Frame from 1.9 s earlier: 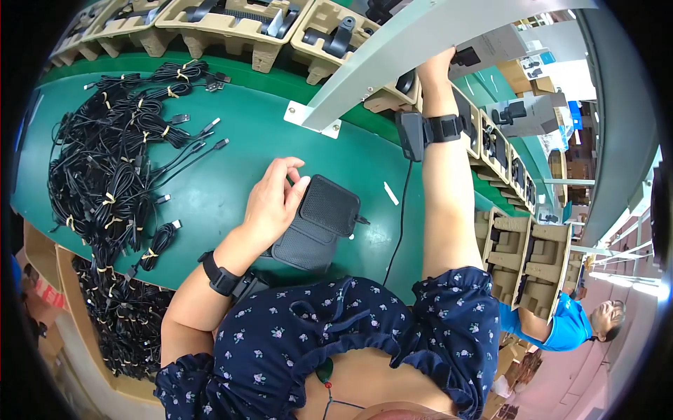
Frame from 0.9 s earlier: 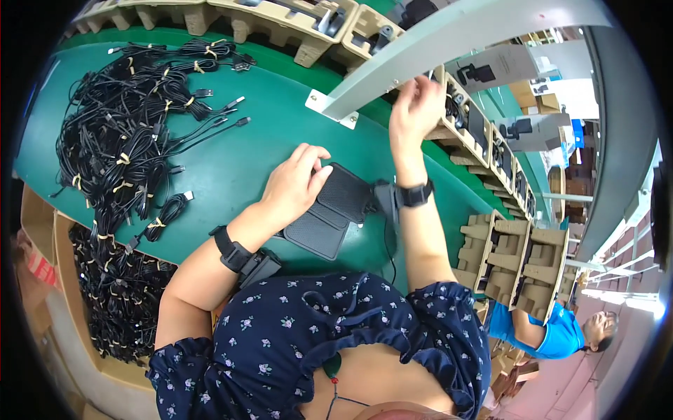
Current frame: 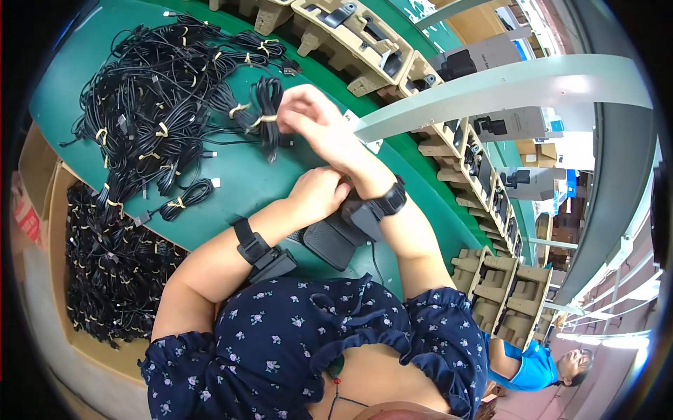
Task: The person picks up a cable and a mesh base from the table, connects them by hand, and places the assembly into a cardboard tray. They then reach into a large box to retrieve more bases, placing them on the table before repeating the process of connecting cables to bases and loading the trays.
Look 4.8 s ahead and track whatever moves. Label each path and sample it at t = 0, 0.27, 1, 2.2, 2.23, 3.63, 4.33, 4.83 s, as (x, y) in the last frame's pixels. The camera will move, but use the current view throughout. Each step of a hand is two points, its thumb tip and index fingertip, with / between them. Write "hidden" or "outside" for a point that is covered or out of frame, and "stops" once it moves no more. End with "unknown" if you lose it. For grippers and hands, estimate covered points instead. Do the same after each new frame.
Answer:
bundled black USB cable: (268, 113) (239, 148) (234, 144) (412, 210) (409, 213) (468, 118) (464, 126) (461, 132)
left hand: (354, 191)/(353, 184) (357, 184)/(352, 176) (349, 199)/(356, 184) (367, 189)/(367, 140) (369, 199)/(372, 146) (367, 196)/(371, 189) (360, 197)/(360, 174) (347, 162)/(347, 147)
right hand: (284, 111)/(285, 104) (324, 118)/(314, 111) (243, 136)/(248, 131) (421, 196)/(413, 181) (415, 201)/(406, 185) (471, 109)/(478, 122) (448, 114)/(457, 114) (447, 134)/(461, 122)

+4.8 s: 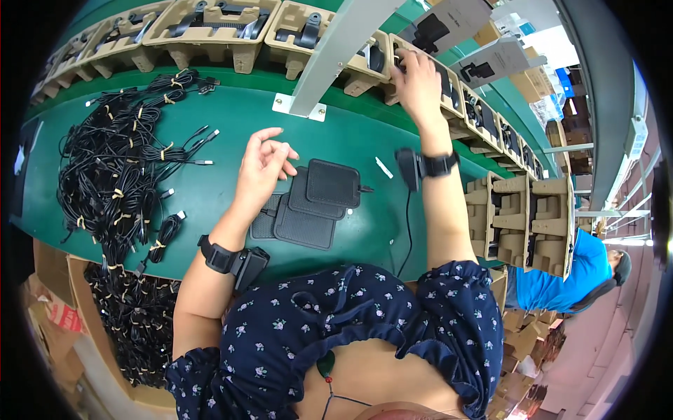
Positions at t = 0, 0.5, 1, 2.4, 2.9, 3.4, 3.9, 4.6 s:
black mesh base: (333, 184) (326, 186) (397, 42) (431, 75) stops
bundled black USB cable: (401, 63) (416, 70) hidden hidden hidden hidden hidden hidden
bundled black USB cable: hidden hidden hidden (164, 166) (266, 114) (294, 149) (289, 186) (414, 69)
left hand: (288, 146)/(287, 132) (287, 147)/(286, 136) (292, 153)/(295, 143) (307, 165)/(304, 148) (319, 175)/(324, 170) (295, 150)/(291, 128) (316, 168)/(319, 184) (291, 150)/(301, 150)
right hand: (391, 72)/(401, 54) (329, 214)/(325, 167) (410, 42)/(411, 40) (186, 166)/(184, 150) (307, 117)/(304, 105) (330, 151)/(319, 131) (308, 184)/(287, 146) (427, 71)/(422, 65)

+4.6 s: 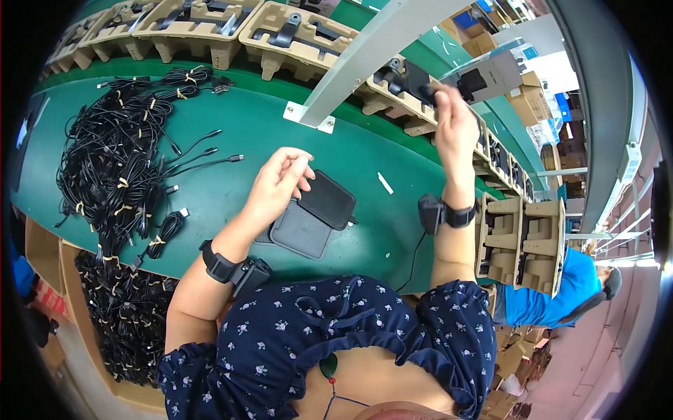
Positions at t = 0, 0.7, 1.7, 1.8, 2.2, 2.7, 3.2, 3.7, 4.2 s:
black mesh base: (327, 199) (327, 199) (327, 199) (327, 199) (327, 199) (339, 182) (394, 68) hidden hidden
bundled black USB cable: (433, 93) hidden hidden (403, 74) (424, 99) stops
left hand: (303, 158)/(311, 159) (309, 168)/(315, 168) (307, 174)/(311, 169) (304, 167)/(308, 163) (291, 157)/(295, 152) (297, 156)/(301, 151) (297, 164)/(301, 158) (302, 170)/(305, 162) (311, 174)/(309, 162)
right hand: (439, 95)/(434, 88) (398, 49)/(403, 49) (400, 70)/(408, 71) (401, 76)/(408, 75) (357, 154)/(371, 132) (346, 177)/(360, 161) (404, 54)/(409, 53) (384, 79)/(400, 68) (185, 217)/(166, 208)

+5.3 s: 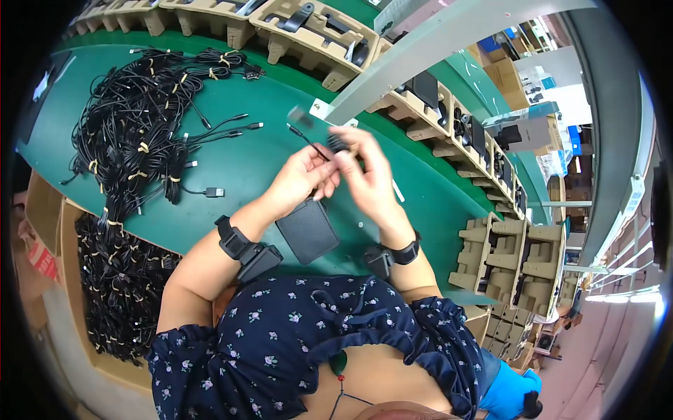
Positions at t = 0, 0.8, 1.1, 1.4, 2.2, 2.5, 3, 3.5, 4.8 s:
black mesh base: (307, 231) (307, 231) (307, 231) (307, 231) (307, 231) (307, 231) (307, 231) (306, 235) (415, 73)
bundled black USB cable: (340, 147) (431, 74) hidden hidden hidden hidden (431, 74) (432, 98) hidden
left hand: (336, 160)/(338, 163) (328, 168)/(334, 163) (327, 170)/(332, 167) (324, 173)/(331, 169) (323, 164)/(328, 161) (321, 162)/(326, 159) (307, 140)/(314, 136) (303, 139)/(309, 136) (306, 153)/(312, 150)
right hand: (342, 154)/(345, 138) (421, 71)/(431, 74) (397, 63)/(403, 59) (393, 64)/(399, 59) (414, 72)/(422, 71) (417, 77)/(419, 71) (432, 76)/(438, 70) (328, 245)/(295, 235) (407, 78)/(418, 89)

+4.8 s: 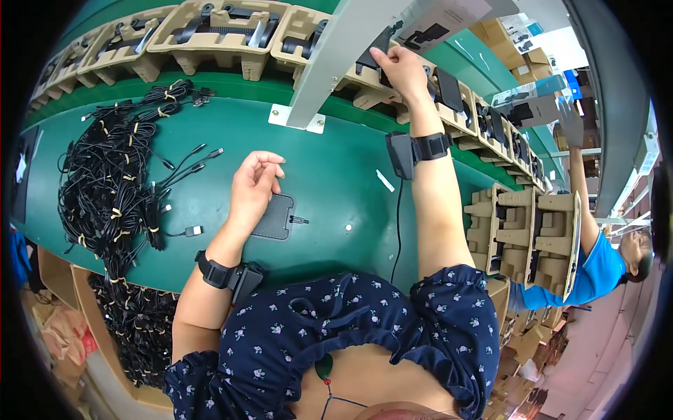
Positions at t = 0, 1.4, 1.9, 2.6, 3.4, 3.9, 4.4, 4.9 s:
black mesh base: (375, 48) (459, 93) stops
black mesh base: (270, 216) (270, 216) (264, 175) (339, 2) (336, 35) stops
bundled black USB cable: hidden hidden hidden hidden hidden hidden (147, 205) (277, 130)
left hand: (275, 166)/(282, 161) (236, 145)/(240, 139) (217, 144)/(220, 139) (250, 150)/(255, 145) (267, 159)/(271, 156) (286, 154)/(292, 150) (312, 141)/(312, 144) (303, 173)/(304, 150)
right hand: (373, 54)/(388, 63) (294, 197)/(299, 159) (293, 193)/(274, 173) (366, 0)/(364, 5) (340, 34)/(354, 30) (244, 129)/(232, 115) (152, 228)/(143, 207) (268, 121)/(270, 134)

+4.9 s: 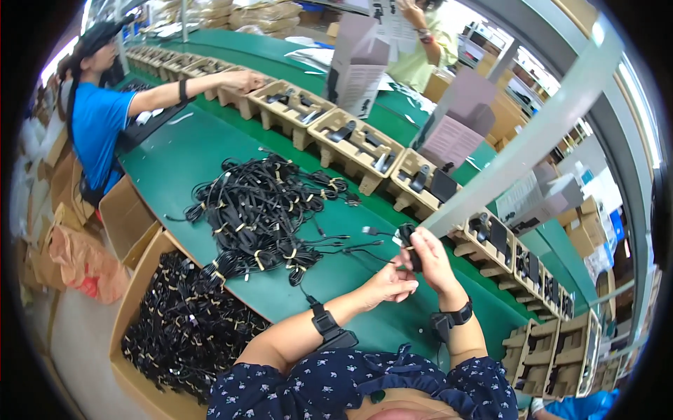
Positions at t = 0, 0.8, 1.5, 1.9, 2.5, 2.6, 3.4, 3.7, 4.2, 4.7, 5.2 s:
bundled black USB cable: (410, 246) (419, 270) (487, 203) (487, 211) (484, 217) (485, 216) hidden hidden hidden hidden hidden
bundled black USB cable: hidden hidden hidden hidden hidden hidden (323, 179) (324, 180) (330, 226) (423, 239) (431, 271)
left hand: (414, 279)/(416, 265) (401, 275)/(402, 266) (392, 269)/(393, 269) (392, 272)/(394, 272) (393, 278)/(394, 278) (394, 276)/(395, 276) (398, 270)/(399, 265) (393, 263)/(395, 267) (399, 281)/(404, 274) (413, 272)/(418, 262) (406, 267)/(392, 230)
right hand: (413, 238)/(407, 246) (420, 280)/(430, 268) (489, 202)/(488, 207) (490, 212)/(496, 212) (482, 219)/(488, 221) (485, 220)/(491, 220) (335, 195)/(335, 175) (329, 188)/(336, 175) (331, 239)/(339, 227) (418, 246)/(419, 237) (435, 281)/(442, 268)

